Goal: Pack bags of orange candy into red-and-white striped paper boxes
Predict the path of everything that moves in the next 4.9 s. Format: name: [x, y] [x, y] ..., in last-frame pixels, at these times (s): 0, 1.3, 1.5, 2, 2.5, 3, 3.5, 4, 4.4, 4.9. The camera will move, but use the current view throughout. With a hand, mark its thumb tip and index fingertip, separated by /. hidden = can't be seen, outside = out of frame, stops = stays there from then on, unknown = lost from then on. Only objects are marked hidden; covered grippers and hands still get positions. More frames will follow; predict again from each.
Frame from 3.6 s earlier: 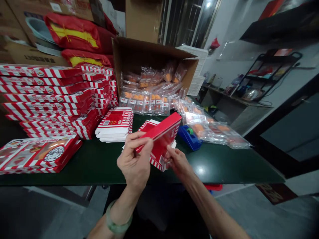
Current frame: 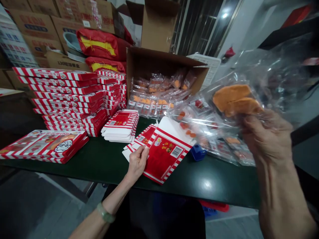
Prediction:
red-and-white striped paper box: [166, 152] [158, 158] [157, 158] [157, 162] [155, 159] [158, 159] [157, 158] [158, 156] [157, 156] [161, 158]
clear bag of orange candy: [227, 110] [181, 106] [181, 109] [164, 117] [155, 138] [157, 136] hidden hidden hidden [166, 144]
left hand: [148, 149]/[149, 155] [142, 137]/[142, 135] [142, 137]/[142, 136] [141, 139]/[137, 134] [145, 137]/[140, 137] [151, 136]/[143, 138] [149, 136]/[144, 140] [147, 134]/[143, 133] [151, 134]/[152, 138] [150, 139]/[149, 143]
right hand: [243, 119]/[253, 113] [196, 109]/[200, 84] [198, 111]/[199, 88] [178, 116]/[173, 103] [163, 148]/[161, 144] [165, 139]/[161, 140] [161, 149]/[159, 149] [153, 148]/[149, 142] [162, 143]/[161, 136] [182, 153]/[180, 148]

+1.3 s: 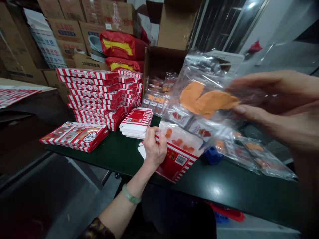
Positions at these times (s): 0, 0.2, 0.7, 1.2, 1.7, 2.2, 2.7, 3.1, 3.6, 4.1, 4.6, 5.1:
clear bag of orange candy: [204, 106] [204, 108] [186, 116] [173, 136] [174, 134] hidden hidden hidden [183, 143] hidden hidden hidden
left hand: [162, 134]/[161, 132] [161, 134]/[161, 133] [161, 136]/[157, 131] [165, 134]/[159, 134] [169, 134]/[161, 135] [168, 133]/[163, 138] [166, 132]/[161, 131] [170, 132]/[170, 136] [170, 137]/[168, 141] [168, 139]/[169, 136] [171, 133]/[171, 134] [172, 145]/[170, 143]
right hand: [228, 110]/[235, 84] [229, 112]/[232, 88] [206, 116]/[203, 103] [183, 146]/[181, 142] [184, 137]/[179, 139] [181, 148]/[177, 147] [174, 146]/[168, 139] [183, 142]/[182, 135] [201, 153]/[199, 149] [202, 150]/[195, 146] [200, 149]/[195, 146] [197, 159]/[193, 152]

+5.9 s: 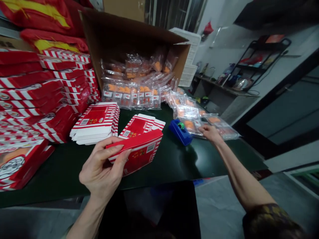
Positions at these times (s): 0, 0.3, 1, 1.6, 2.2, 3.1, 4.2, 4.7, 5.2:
red-and-white striped paper box: [139, 151] [139, 152] [136, 152] [144, 151] [146, 151] [156, 156] outside outside outside
red-and-white striped paper box: [137, 127] [137, 127] [137, 127] [137, 127] [137, 127] [137, 127] [137, 127] [120, 133] [134, 130]
left hand: [127, 151]/[120, 148] [128, 151]/[122, 149] [126, 148]/[120, 145] [140, 160]/[139, 160] [141, 157]/[140, 158] [151, 167]/[154, 170] outside [90, 150]/[91, 138] [113, 141]/[115, 131]
right hand: [196, 126]/[198, 131] [189, 130]/[189, 132] [187, 140]/[186, 142] [152, 148]/[158, 160] [165, 163]/[176, 175] [160, 143]/[157, 167] [118, 171]/[121, 164] [120, 137]/[118, 136] [132, 116]/[134, 114]

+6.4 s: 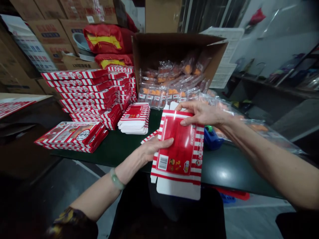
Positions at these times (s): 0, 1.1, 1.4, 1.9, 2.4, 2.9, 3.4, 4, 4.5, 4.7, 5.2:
red-and-white striped paper box: [178, 150] [179, 140] [181, 143] [184, 135] [183, 141] [175, 138] [166, 138] [169, 139] [167, 142] [166, 141] [164, 142]
left hand: [173, 141]/[179, 135] [183, 135]/[179, 134] [182, 135]/[178, 135] [179, 143]/[175, 139] [175, 143]/[169, 127] [161, 123]/[161, 123] [152, 119]/[155, 118] [161, 119]/[161, 121] [161, 117]/[160, 120] [154, 118]/[158, 122] [160, 130]/[155, 126]
right hand: [181, 124]/[177, 115] [188, 138]/[187, 136] [189, 136]/[186, 137] [192, 138]/[205, 124] [195, 140]/[204, 129] [197, 130]/[197, 130] [187, 127]/[182, 123] [183, 124]/[178, 127] [183, 132]/[176, 126] [182, 133]/[176, 125] [201, 123]/[200, 114]

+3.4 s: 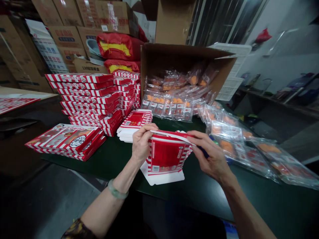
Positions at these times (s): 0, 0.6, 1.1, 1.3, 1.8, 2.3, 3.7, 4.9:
red-and-white striped paper box: [168, 154] [172, 157] [168, 160] [167, 159] [168, 159] [183, 166] [183, 160] [134, 157]
left hand: [155, 133]/[158, 132] [165, 135]/[164, 136] [165, 133]/[164, 135] [157, 133]/[161, 137] [162, 146]/[157, 142] [176, 171]/[174, 169] [177, 162]/[176, 159] [99, 170]/[91, 174]
right hand: [194, 147]/[188, 142] [190, 143]/[184, 146] [190, 154]/[181, 145] [188, 154]/[181, 143] [209, 142]/[209, 132] [224, 149]/[224, 149] [195, 162]/[194, 176] [166, 163]/[167, 157]

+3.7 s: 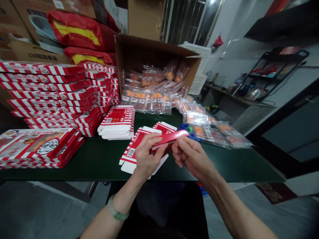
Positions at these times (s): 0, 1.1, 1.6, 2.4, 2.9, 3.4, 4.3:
red-and-white striped paper box: [168, 141] [126, 146] [109, 171] [142, 140] [149, 143] [186, 157] [166, 144]
clear bag of orange candy: [199, 119] [199, 119] [199, 119] [199, 119] [204, 120] [201, 112] [236, 95]
left hand: [164, 144]/[163, 141] [97, 159]/[87, 165] [91, 165]/[85, 163] [133, 136]/[133, 145] [138, 135]/[137, 142] [168, 140]/[168, 142] [153, 132]/[154, 134]
right hand: [178, 139]/[178, 150] [155, 148]/[154, 144] [117, 168]/[116, 156] [202, 138]/[205, 136] [217, 128]/[219, 130] [222, 121]/[214, 133] [267, 101]/[267, 102]

